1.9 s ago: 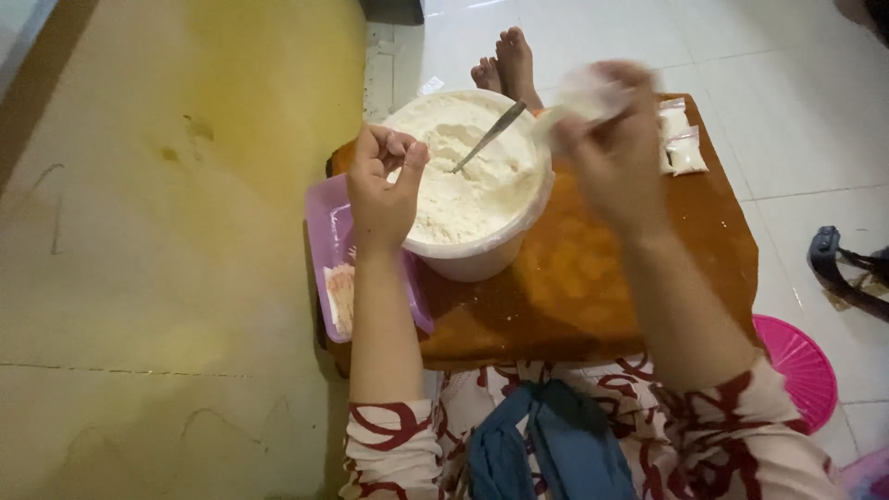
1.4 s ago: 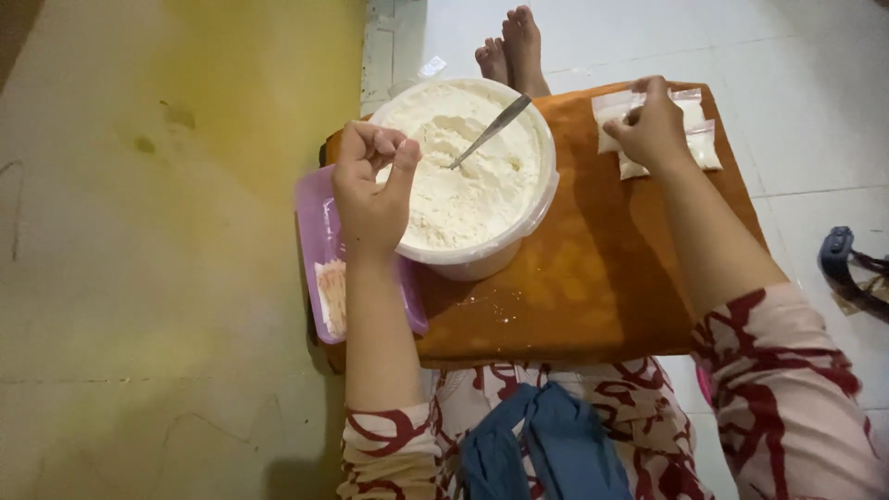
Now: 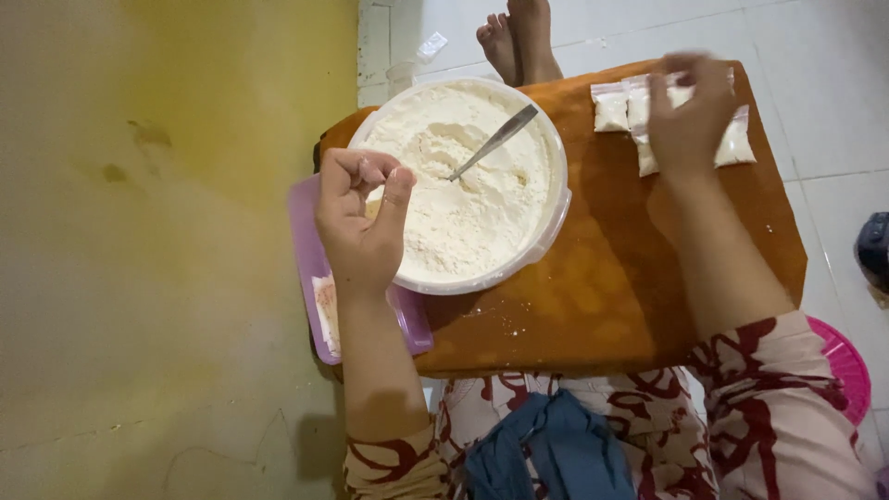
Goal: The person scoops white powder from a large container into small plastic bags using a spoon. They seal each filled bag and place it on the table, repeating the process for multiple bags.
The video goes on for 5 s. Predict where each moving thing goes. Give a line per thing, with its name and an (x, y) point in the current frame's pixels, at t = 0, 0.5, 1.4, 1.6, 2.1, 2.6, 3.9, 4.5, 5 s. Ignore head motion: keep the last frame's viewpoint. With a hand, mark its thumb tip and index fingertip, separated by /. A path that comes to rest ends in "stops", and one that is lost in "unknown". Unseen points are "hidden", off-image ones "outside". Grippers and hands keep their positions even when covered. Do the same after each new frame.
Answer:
metal spoon: (492, 143) (492, 143) (501, 174) (494, 181) (484, 179) (497, 165) (483, 172) (489, 172) (494, 173)
left hand: (404, 173)/(377, 184) (407, 183)/(381, 188) (407, 175)/(389, 190) (405, 180)/(386, 191) (404, 178)/(382, 186) (403, 177)/(380, 181) (320, 285)/(334, 286) (329, 285)/(332, 278) (282, 291)/(294, 287)
right hand: (658, 77)/(665, 64) (488, 155)/(501, 147) (473, 183)/(484, 185) (465, 193)/(484, 189) (464, 185)/(479, 179) (472, 182)/(488, 177) (467, 181)/(480, 183) (467, 186)/(476, 185) (472, 189)/(482, 188)

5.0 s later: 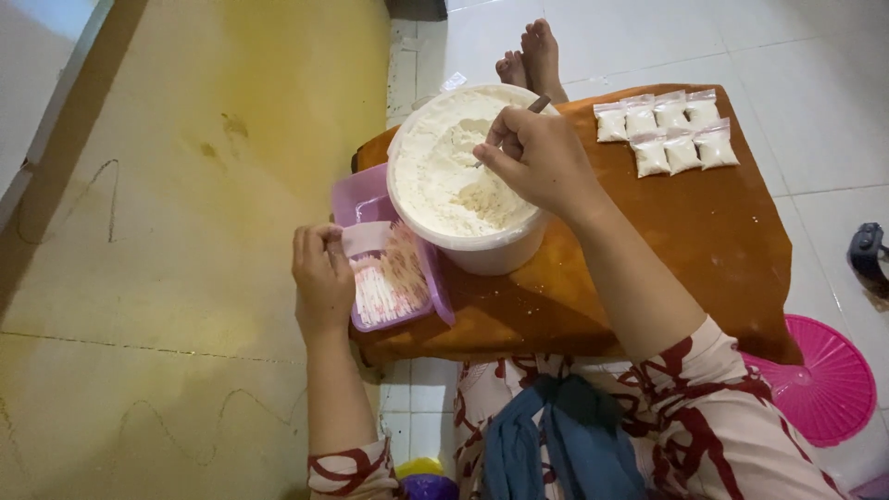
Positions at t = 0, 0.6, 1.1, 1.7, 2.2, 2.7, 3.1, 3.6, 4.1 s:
metal spoon: (506, 136) (506, 131) (536, 101) stops
small clear plastic zip bag: (364, 239) (341, 202) (474, 167) (475, 151) (468, 152) stops
left hand: (330, 237)/(339, 234) (341, 210)/(322, 211) (477, 137)/(475, 120) (466, 134)/(451, 116) (446, 128)/(447, 126) (447, 129)/(454, 130) (450, 133)/(456, 133) (445, 130)/(452, 133) (449, 133)/(458, 137)
right hand: (488, 149)/(496, 150) (485, 149)/(493, 147) (501, 109)/(496, 112) (499, 111)/(500, 117) (494, 128)/(495, 103) (492, 132)/(491, 112) (484, 146)/(479, 130) (494, 133)/(475, 111) (475, 156)/(478, 140)

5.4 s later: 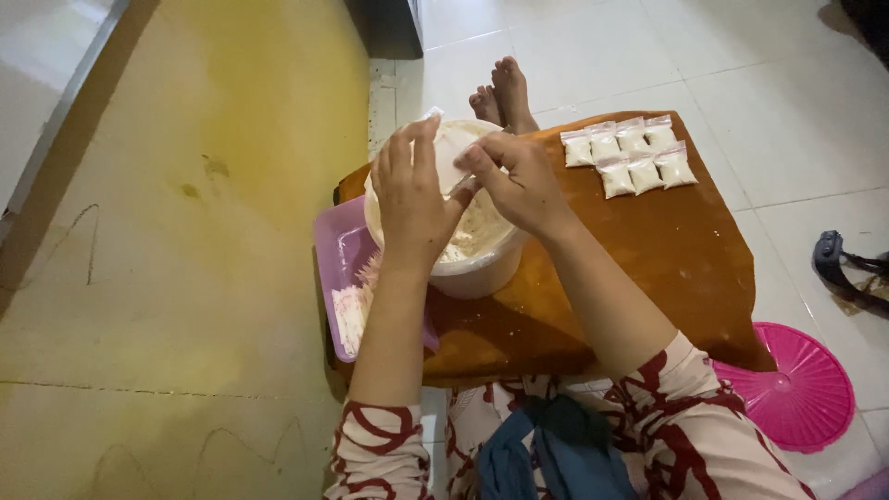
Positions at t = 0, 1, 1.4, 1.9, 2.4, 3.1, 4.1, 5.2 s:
metal spoon: (507, 131) (507, 131) (507, 131) (507, 131) (482, 156) (476, 165) (509, 164) (497, 175)
small clear plastic zip bag: (453, 157) (452, 174) (448, 174) (448, 174) (421, 185) (403, 181) (414, 183) (430, 183)
left hand: (479, 184)/(438, 119) (463, 196)/(444, 168) (463, 193)/(446, 169) (464, 190)/(447, 168) (457, 175)/(425, 180) (436, 173)/(416, 178) (445, 179)/(418, 192) (458, 183)/(432, 180)
right hand: (469, 145)/(462, 171) (444, 185)/(454, 175) (450, 175)/(458, 177) (452, 187)/(459, 181) (496, 125)/(494, 128) (485, 152)/(493, 117) (533, 141)/(538, 143) (513, 141)/(511, 144)

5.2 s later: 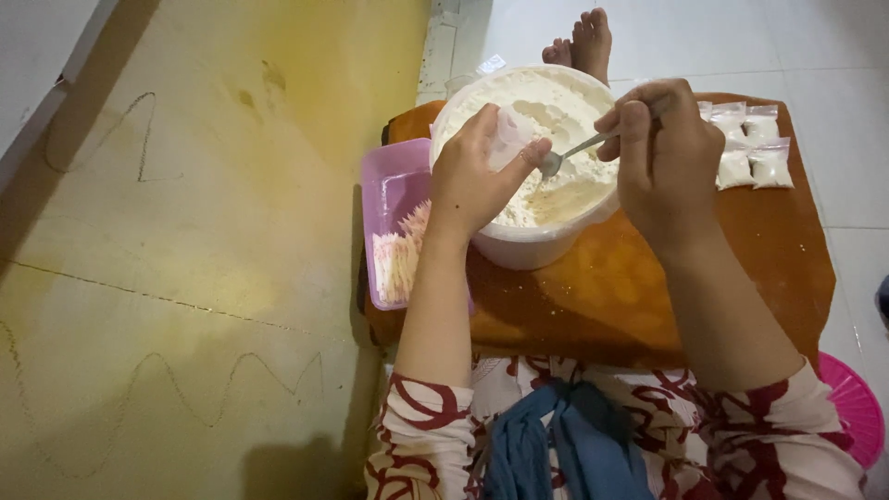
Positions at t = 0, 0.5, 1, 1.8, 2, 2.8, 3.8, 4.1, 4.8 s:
metal spoon: (594, 140) (637, 113) (630, 97) (618, 109) (639, 102) (583, 126) (621, 137) (623, 145) (627, 146)
small clear plastic zip bag: (511, 137) (515, 142) (521, 147) (505, 137) (497, 134) (492, 133) (492, 126) stops
left hand: (548, 142)/(511, 135) (551, 150)/(501, 114) (557, 162)/(508, 120) (544, 138)/(520, 131) (533, 131)/(509, 123) (531, 118)/(491, 108) (526, 123)/(505, 112) (529, 128)/(504, 115) (535, 140)/(513, 126)
right hand: (630, 103)/(626, 105) (726, 57)/(719, 60) (717, 42)/(714, 42) (712, 115)/(714, 100) (755, 100)/(753, 81) (646, 112)/(622, 107) (712, 121)/(702, 117) (706, 129)/(699, 124) (712, 129)/(704, 126)

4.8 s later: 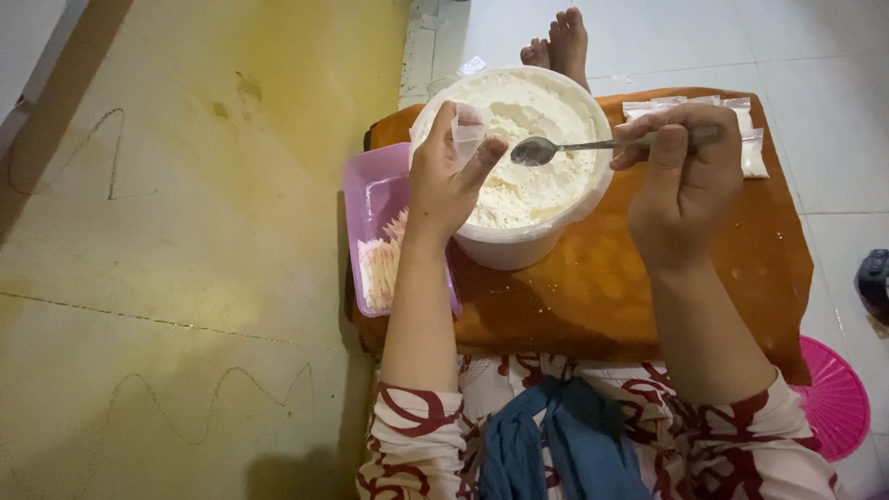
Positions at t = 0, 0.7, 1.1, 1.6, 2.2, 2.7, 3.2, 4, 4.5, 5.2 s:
metal spoon: (594, 144) (587, 151) (563, 160) (555, 167) (621, 103) (543, 138) (606, 118) (586, 145) (568, 149) (550, 151)
small clear plastic zip bag: (468, 132) (468, 136) (469, 134) (469, 139) (489, 144) (491, 149) (485, 142) stops
left hand: (502, 143)/(484, 129) (504, 140)/(482, 126) (503, 142)/(483, 128) (502, 144)/(483, 125) (525, 154)/(494, 140) (533, 160)/(493, 137) (520, 145)/(491, 139) (518, 143)/(490, 136) (517, 145)/(490, 139) (524, 140)/(489, 138)
right hand: (671, 125)/(664, 123) (643, 128)/(641, 127) (589, 140)/(592, 141) (588, 131)/(585, 132) (727, 54)/(720, 54) (592, 119)/(597, 116) (695, 131)/(696, 116) (631, 125)/(633, 126) (605, 130)/(603, 129) (588, 113)/(575, 120)

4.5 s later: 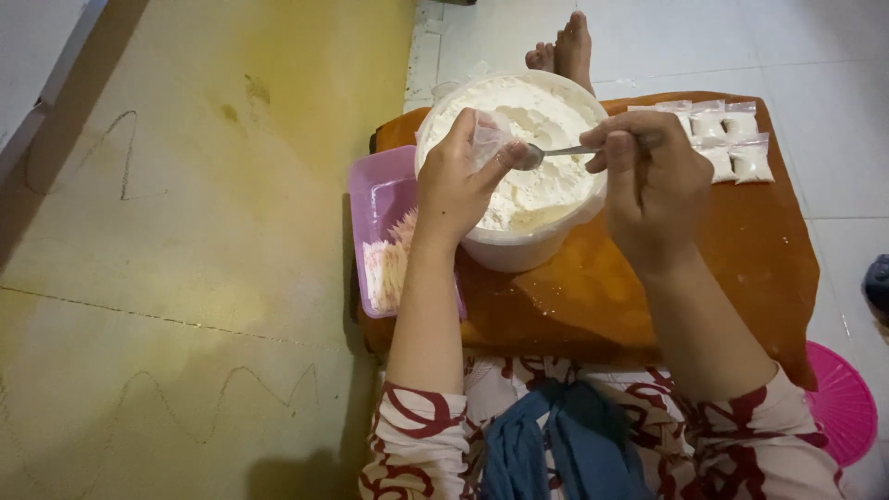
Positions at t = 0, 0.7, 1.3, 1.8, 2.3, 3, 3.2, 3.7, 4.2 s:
metal spoon: (576, 150) (557, 152) (637, 88) (552, 140) (593, 145) (575, 157) (598, 139) (629, 97) (569, 129)
small clear plastic zip bag: (489, 139) (490, 139) (501, 144) (497, 146) (492, 142) (493, 139) (494, 141) (511, 147) (498, 144)
left hand: (525, 145)/(497, 139) (532, 140)/(496, 139) (534, 150)/(497, 149) (539, 156)/(501, 149) (524, 146)/(498, 132) (527, 147)/(497, 135) (527, 149)/(498, 130) (543, 164)/(503, 157) (531, 155)/(499, 158)
right hand: (614, 131)/(612, 130) (597, 114)/(583, 121) (741, 37)/(733, 43) (608, 136)/(613, 135) (645, 101)/(647, 106) (614, 110)/(614, 117) (653, 91)/(651, 95) (728, 43)/(722, 46) (625, 137)/(627, 140)

